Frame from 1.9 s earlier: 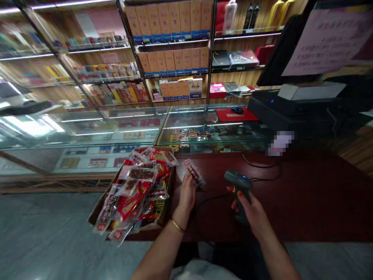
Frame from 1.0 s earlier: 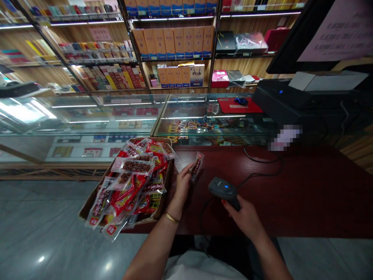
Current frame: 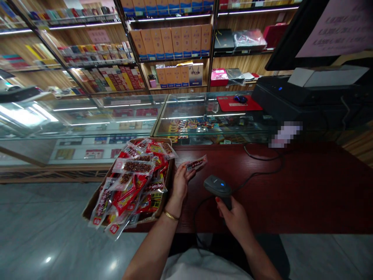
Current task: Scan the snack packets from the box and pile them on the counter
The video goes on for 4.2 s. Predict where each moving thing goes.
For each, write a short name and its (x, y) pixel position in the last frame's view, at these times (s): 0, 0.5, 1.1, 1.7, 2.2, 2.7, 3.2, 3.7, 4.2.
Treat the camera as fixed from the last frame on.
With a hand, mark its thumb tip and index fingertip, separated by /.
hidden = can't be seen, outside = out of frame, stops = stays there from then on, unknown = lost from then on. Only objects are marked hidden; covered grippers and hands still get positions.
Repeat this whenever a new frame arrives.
handheld barcode scanner: (220, 190) (220, 188) (250, 196) (241, 187) (227, 187) (233, 188) stops
clear packet of dark snack: (195, 164) (195, 164) (248, 163) (271, 172) stops
clear packet of dark snack: (136, 166) (136, 166) (136, 166) (136, 166) (143, 164) (135, 164) (180, 188) (202, 181) (207, 189)
left hand: (187, 166)/(188, 163) (186, 166)/(187, 164) (245, 158)/(240, 159) (209, 166)/(216, 158) (134, 175)/(141, 162) (130, 166)/(132, 164) (173, 177)/(182, 177) (194, 184)/(198, 180) (208, 198)/(206, 184)
right hand: (217, 197)/(216, 201) (217, 196)/(218, 202) (248, 197)/(240, 195) (238, 191)/(232, 191) (226, 192)/(221, 195) (230, 192)/(224, 193) (228, 192)/(223, 193) (223, 195)/(218, 192) (226, 193)/(221, 191)

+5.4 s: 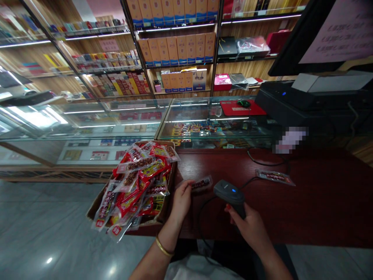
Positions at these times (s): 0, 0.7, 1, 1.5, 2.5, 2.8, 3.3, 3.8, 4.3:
handheld barcode scanner: (231, 197) (237, 196) (265, 204) (239, 194) (236, 193) (230, 196) (229, 198) (230, 199) (264, 204)
clear packet of dark snack: (200, 184) (210, 176) (260, 171) stops
clear packet of dark snack: (137, 165) (137, 165) (137, 165) (137, 165) (195, 183) (195, 186) (196, 187) (198, 186) (258, 169)
left hand: (191, 185)/(196, 182) (204, 179)/(206, 175) (253, 170)/(255, 167) (170, 173)/(175, 167) (193, 189)/(197, 177) (189, 192)/(196, 185) (189, 191)/(195, 188) (192, 189)/(196, 186) (249, 168)/(251, 164)
right hand: (228, 206)/(227, 209) (233, 205)/(231, 209) (256, 209)/(251, 213) (233, 203)/(231, 208) (230, 202)/(228, 206) (224, 206)/(227, 211) (225, 208)/(227, 214) (226, 208)/(228, 213) (254, 212)/(252, 215)

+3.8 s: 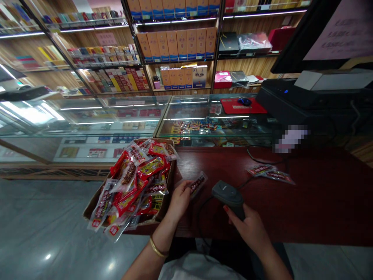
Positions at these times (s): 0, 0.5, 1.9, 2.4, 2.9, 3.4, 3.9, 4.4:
handheld barcode scanner: (230, 198) (263, 203) (233, 192) (238, 194) (231, 192) stops
clear packet of dark snack: (197, 184) (257, 168) (253, 164) stops
clear packet of dark snack: (136, 154) (136, 154) (184, 177) (196, 181) (201, 185) (198, 177) stops
left hand: (191, 188)/(195, 184) (248, 166)/(250, 162) (183, 187)/(179, 181) (192, 179)/(196, 180) (195, 179)/(194, 180) (191, 178)/(190, 173) stops
right hand: (225, 207)/(227, 212) (254, 211)/(251, 214) (225, 202)/(226, 205) (231, 203)/(230, 206) (228, 201)/(227, 203) (225, 201)/(226, 205) stops

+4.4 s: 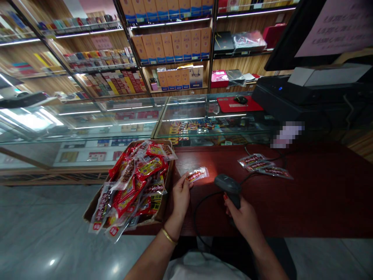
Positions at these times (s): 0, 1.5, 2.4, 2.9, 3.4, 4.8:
handheld barcode scanner: (229, 189) (230, 189) (243, 191) (227, 196) (226, 197) (228, 192)
clear packet of dark snack: (197, 175) (258, 161) (258, 161) (258, 161) (258, 161) hidden
red and yellow snack packet: (150, 167) (151, 167) (201, 183) (191, 177) (188, 175) (267, 169)
left hand: (190, 177)/(189, 173) (148, 174)/(149, 165) (193, 189)/(197, 183) (190, 178)/(185, 172) (187, 177)/(183, 171) (152, 170)/(157, 164)
right hand: (225, 197)/(225, 201) (223, 199)/(224, 204) (235, 199)/(234, 202) (223, 207)/(226, 210) (223, 206)/(224, 209) (223, 203)/(225, 206)

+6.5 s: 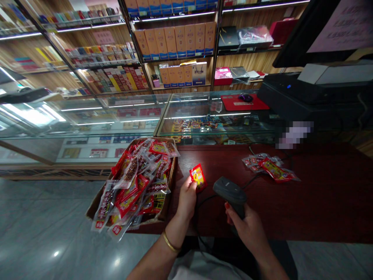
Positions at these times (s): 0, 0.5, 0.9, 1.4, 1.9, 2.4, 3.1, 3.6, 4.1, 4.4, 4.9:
handheld barcode scanner: (230, 194) (230, 195) (231, 195) (236, 195) (238, 196) (240, 196) (233, 199) (237, 197) (264, 201) (244, 195) (232, 196)
red and yellow snack packet: (198, 177) (198, 176) (199, 178) (203, 182) (201, 174) (202, 176) (194, 173) (201, 171) (276, 167) stops
red and yellow snack packet: (131, 198) (131, 198) (131, 198) (131, 198) (131, 198) (131, 198) (131, 198) (131, 198) (131, 198) (131, 198) (139, 189)
left hand: (198, 181)/(201, 176) (200, 180)/(201, 174) (200, 180)/(201, 173) (203, 190)/(200, 177) (197, 174)/(192, 172) (197, 173)/(193, 170) (195, 169)/(190, 166) (199, 166)/(197, 164) (252, 156)/(246, 151) (186, 172)/(188, 164) (151, 186)/(141, 171)
right hand: (226, 204)/(227, 211) (226, 205)/(227, 212) (227, 206)/(227, 212) (231, 206)/(230, 210) (233, 207)/(232, 212) (235, 207)/(235, 209) (230, 210)/(230, 211) (234, 207)/(233, 208) (255, 208)/(254, 214) (236, 205)/(236, 208) (226, 207)/(227, 210)

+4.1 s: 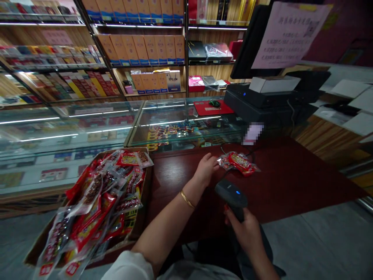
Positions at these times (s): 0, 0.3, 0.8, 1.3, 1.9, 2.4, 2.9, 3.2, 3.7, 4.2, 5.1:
handheld barcode scanner: (233, 197) (216, 195) (206, 198) (206, 196) (214, 196) (212, 197) (216, 197) (214, 197) (207, 205) (207, 205) (228, 200)
red and yellow snack packet: (91, 222) (91, 222) (100, 214) (89, 205) (159, 204) (160, 193) (181, 193) (175, 192) (169, 184) (169, 185) (231, 163)
left hand: (219, 157)/(215, 153) (155, 184)/(157, 175) (117, 207)/(104, 192) (90, 206)/(96, 196) (158, 184)/(173, 189) (169, 192)/(173, 185) (178, 198)/(177, 197) (172, 183)/(170, 183) (169, 179)/(169, 176) (167, 181)/(166, 177) (205, 169)/(200, 158)
right hand: (225, 206)/(226, 211) (209, 206)/(211, 209) (200, 211)/(203, 213) (200, 208)/(203, 212) (206, 209)/(208, 211) (205, 210)/(207, 212) (209, 208)/(211, 210) (208, 210)/(211, 211) (204, 215)/(205, 214) (205, 215)/(206, 215) (220, 213)/(223, 216)

